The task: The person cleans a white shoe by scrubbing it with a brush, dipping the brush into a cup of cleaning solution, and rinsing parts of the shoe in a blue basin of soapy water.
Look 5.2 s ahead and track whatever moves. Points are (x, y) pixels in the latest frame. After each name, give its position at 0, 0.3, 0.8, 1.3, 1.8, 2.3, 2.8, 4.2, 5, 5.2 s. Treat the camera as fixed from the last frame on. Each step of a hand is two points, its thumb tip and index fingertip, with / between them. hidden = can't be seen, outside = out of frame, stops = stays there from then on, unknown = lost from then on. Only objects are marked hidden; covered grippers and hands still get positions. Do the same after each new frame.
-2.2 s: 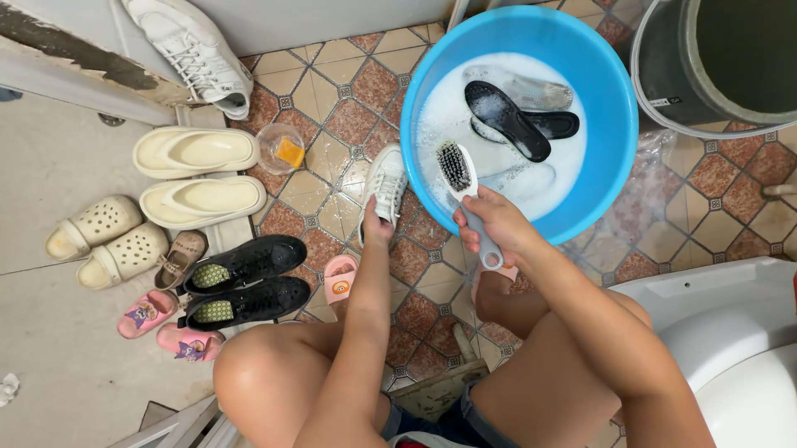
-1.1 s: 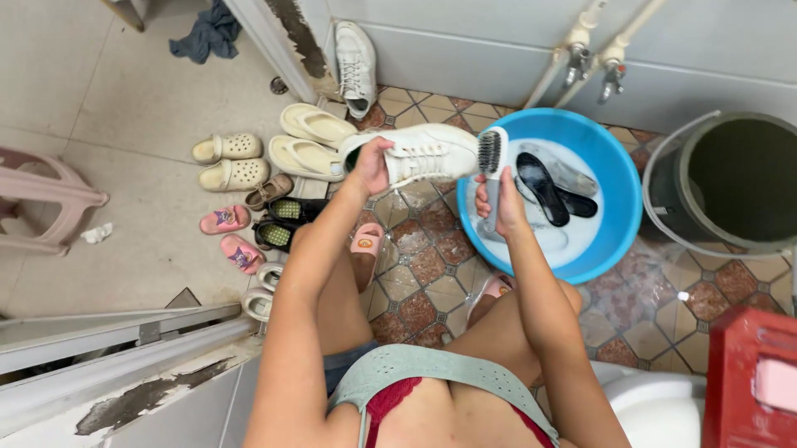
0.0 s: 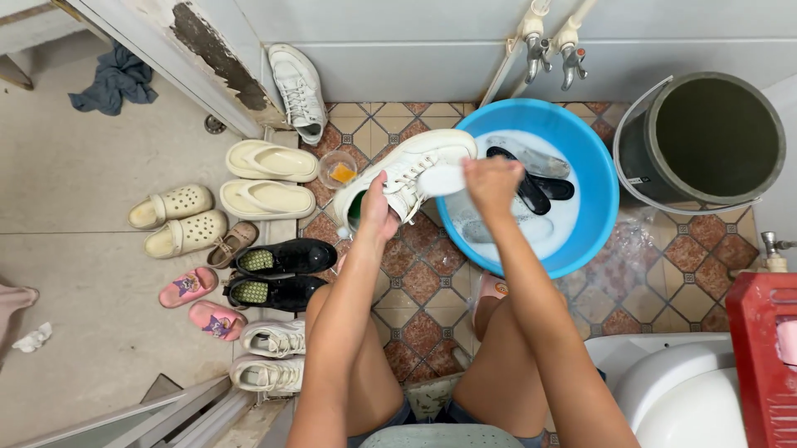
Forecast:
white scrub brush with grey handle: (456, 179) (447, 177) (420, 205) (437, 173) (448, 170) (422, 199) (421, 200) (443, 174) (456, 165) (432, 195)
left hand: (382, 172)/(401, 170) (381, 181)/(397, 178) (378, 178)/(393, 176) (380, 178)/(395, 177) (375, 170)/(405, 163) (352, 167)/(408, 163) (353, 170)/(403, 163) (356, 168)/(395, 154) (381, 176)/(403, 172) (387, 178)/(401, 173)
right hand: (463, 160)/(472, 176) (457, 162)/(463, 180) (429, 195)/(446, 205) (434, 177)/(447, 189) (435, 183)/(455, 188) (421, 201)/(441, 199) (422, 201)/(441, 203) (429, 191)/(448, 189) (447, 178)/(469, 180) (435, 190)/(459, 185)

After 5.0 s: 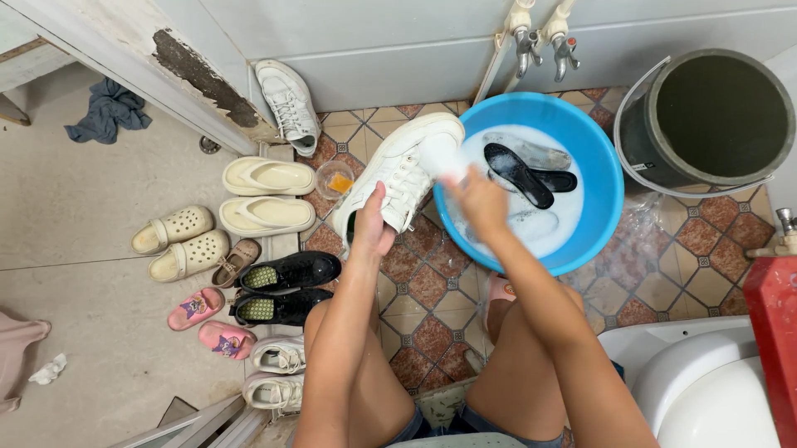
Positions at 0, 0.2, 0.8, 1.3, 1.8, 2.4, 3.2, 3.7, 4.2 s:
white lace-up sneaker: (397, 177) (399, 187) (385, 196) (387, 193) (394, 184) (398, 184) (380, 198) (376, 203) (375, 208)
white scrub brush with grey handle: (451, 168) (428, 200) (455, 167) (438, 191) (416, 211) (421, 203) (461, 158) (428, 197) (414, 213)
left hand: (375, 184)/(397, 178) (381, 185)/(395, 179) (363, 192)/(371, 186) (354, 190)/(371, 183) (363, 176)/(393, 164) (359, 177)/(394, 165) (404, 217)/(407, 203) stops
right hand: (442, 182)/(465, 182) (431, 195)/(455, 188) (440, 185)/(460, 187) (434, 194)/(451, 192) (413, 214)/(430, 215) (417, 211)/(439, 212) (447, 177)/(458, 183) (429, 198)/(442, 203) (421, 210)/(431, 208)

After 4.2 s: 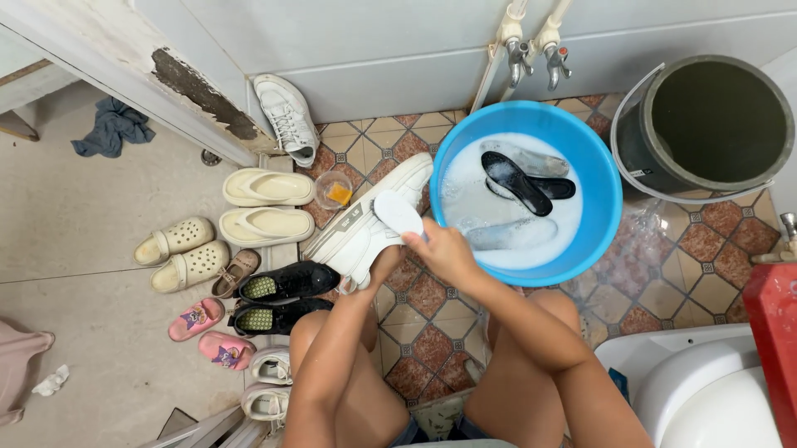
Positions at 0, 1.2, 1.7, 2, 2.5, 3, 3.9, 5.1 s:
white lace-up sneaker: (370, 219) (383, 190) (394, 200) (393, 197) (396, 208) (386, 238) (394, 220) (387, 234)
white scrub brush with grey handle: (408, 224) (428, 201) (424, 198) (418, 216) (415, 232) (413, 228) (392, 226) (446, 203)
left hand: (404, 229)/(407, 215) (385, 205)/(384, 192) (372, 204)/(384, 199) (375, 208)/(388, 203) (382, 218)/(397, 216) (373, 222)/(389, 216) (377, 225)/(394, 215) (394, 233)/(401, 233)
right hand: (414, 222)/(425, 218) (430, 201)/(449, 192) (412, 221)/(438, 211) (408, 235)/(436, 226) (410, 243)/(437, 234) (410, 240)/(416, 210) (393, 244)/(398, 213) (438, 227)/(451, 196)

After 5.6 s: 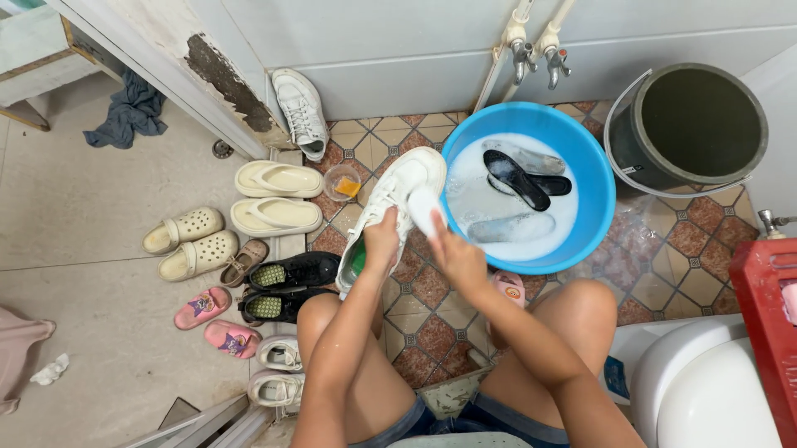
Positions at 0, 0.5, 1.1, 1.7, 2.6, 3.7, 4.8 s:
white lace-up sneaker: (391, 214) (394, 216) (381, 206) (383, 211) (387, 209) (392, 186) (379, 229)
white scrub brush with grey handle: (431, 221) (464, 179) (451, 199) (435, 225) (444, 201) (454, 205) (477, 182)
left hand: (395, 210)/(401, 215) (403, 213)/(405, 218) (389, 198)/(392, 199) (390, 204)/(394, 202) (409, 214)/(411, 210) (361, 185)/(390, 177) (401, 221)/(413, 213)
right hand: (439, 224)/(446, 196) (457, 204)/(465, 178) (456, 205)/(457, 178) (443, 235)/(438, 209) (438, 222)/(438, 193) (450, 222)/(459, 192) (491, 171)/(490, 189)

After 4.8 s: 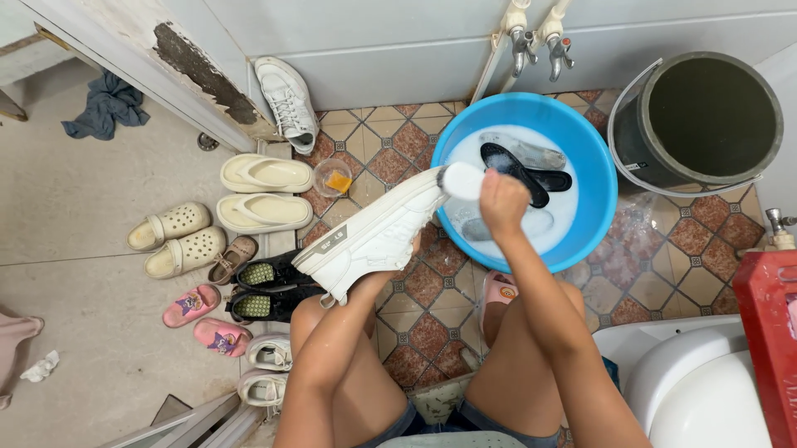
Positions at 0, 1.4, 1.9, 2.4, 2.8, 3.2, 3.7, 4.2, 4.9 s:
white lace-up sneaker: (371, 233) (367, 249) (370, 251) (368, 263) hidden hidden hidden hidden hidden
white scrub brush with grey handle: (474, 185) (467, 202) (463, 216) (467, 227) (486, 235) (445, 259) (459, 249) (421, 278) (443, 270)
left hand: (394, 225)/(407, 216) (380, 229)/(400, 223) (395, 243)/(400, 236) (393, 260)/(395, 255) unknown
right hand: (489, 174)/(488, 193) (471, 197)/(475, 214) (477, 207)/(477, 226) (481, 221)/(479, 235) (490, 221)/(490, 238) (464, 233)/(464, 252) (463, 239)/(467, 253) (441, 261)/(448, 273) (445, 258)/(447, 264)

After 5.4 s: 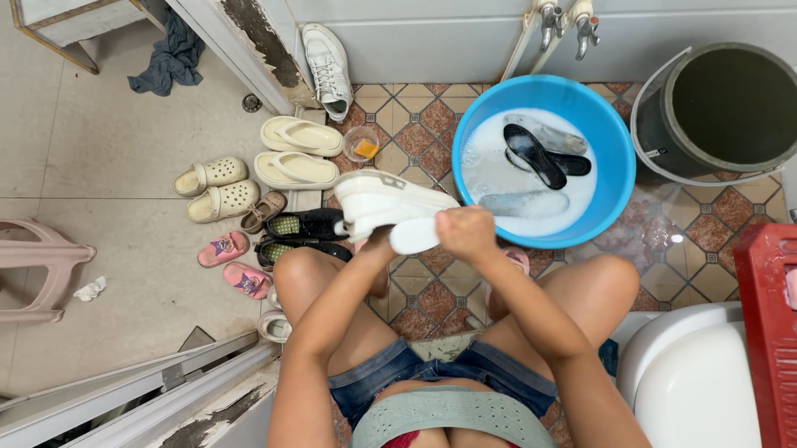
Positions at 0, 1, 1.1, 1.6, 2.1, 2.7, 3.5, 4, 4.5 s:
white lace-up sneaker: hidden (388, 204) (395, 200) (391, 199) (407, 203) (451, 197) (436, 186) (441, 205) (444, 211)
white scrub brush with grey handle: (427, 233) (460, 226) (435, 237) (458, 206) (489, 202) (443, 233) (446, 223) (467, 210) (486, 189)
right hand: (445, 220)/(449, 231) (465, 209)/(464, 222) (457, 213)/(455, 221) (479, 195)/(481, 214) (510, 190)/(504, 209) (473, 200)/(479, 216) (464, 209)/(464, 225) (483, 201)/(482, 216) (506, 184)/(504, 202)

